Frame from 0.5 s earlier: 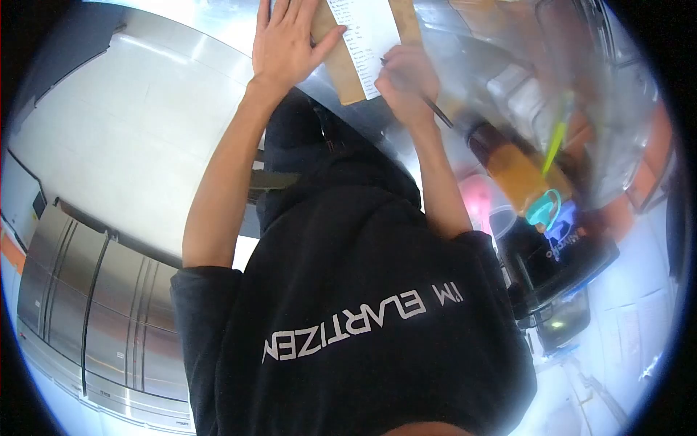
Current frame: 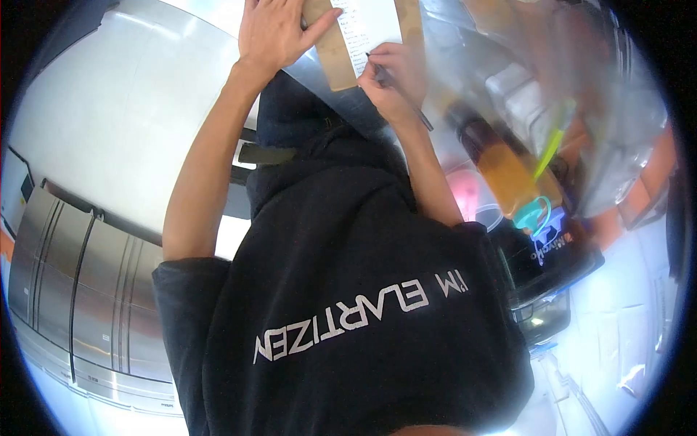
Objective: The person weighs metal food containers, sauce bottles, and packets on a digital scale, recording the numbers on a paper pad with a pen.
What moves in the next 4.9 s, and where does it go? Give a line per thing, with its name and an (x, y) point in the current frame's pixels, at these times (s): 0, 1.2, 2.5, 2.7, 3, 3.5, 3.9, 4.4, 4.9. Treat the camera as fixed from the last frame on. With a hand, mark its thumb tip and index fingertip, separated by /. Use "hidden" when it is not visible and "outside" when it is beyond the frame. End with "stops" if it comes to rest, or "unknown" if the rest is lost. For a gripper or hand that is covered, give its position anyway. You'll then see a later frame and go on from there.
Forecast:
black pen: (401, 93) (412, 94) (430, 86) (426, 88) (420, 89) stops
right hand: (368, 65)/(376, 59) (372, 69)/(381, 67) (415, 112)/(436, 107) (417, 83)/(450, 67) unknown

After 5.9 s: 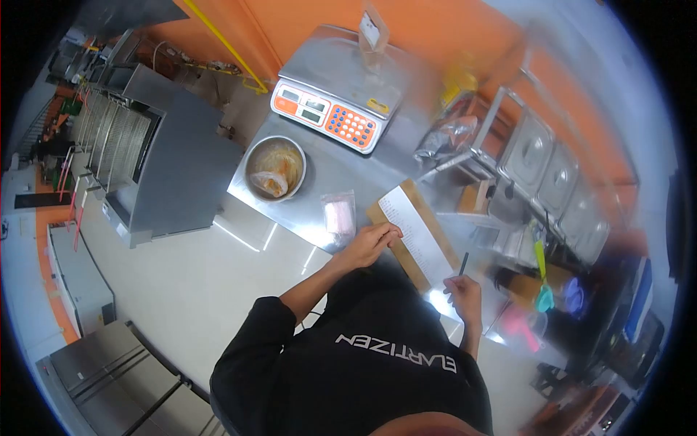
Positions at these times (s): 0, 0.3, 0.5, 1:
left hand: (393, 232)/(396, 235) (379, 253)/(379, 266) (365, 274)/(366, 289) (370, 302)/(361, 293)
right hand: (449, 278)/(449, 285) (453, 286)/(458, 292) (452, 293)/(459, 297) (455, 289)/(460, 289)

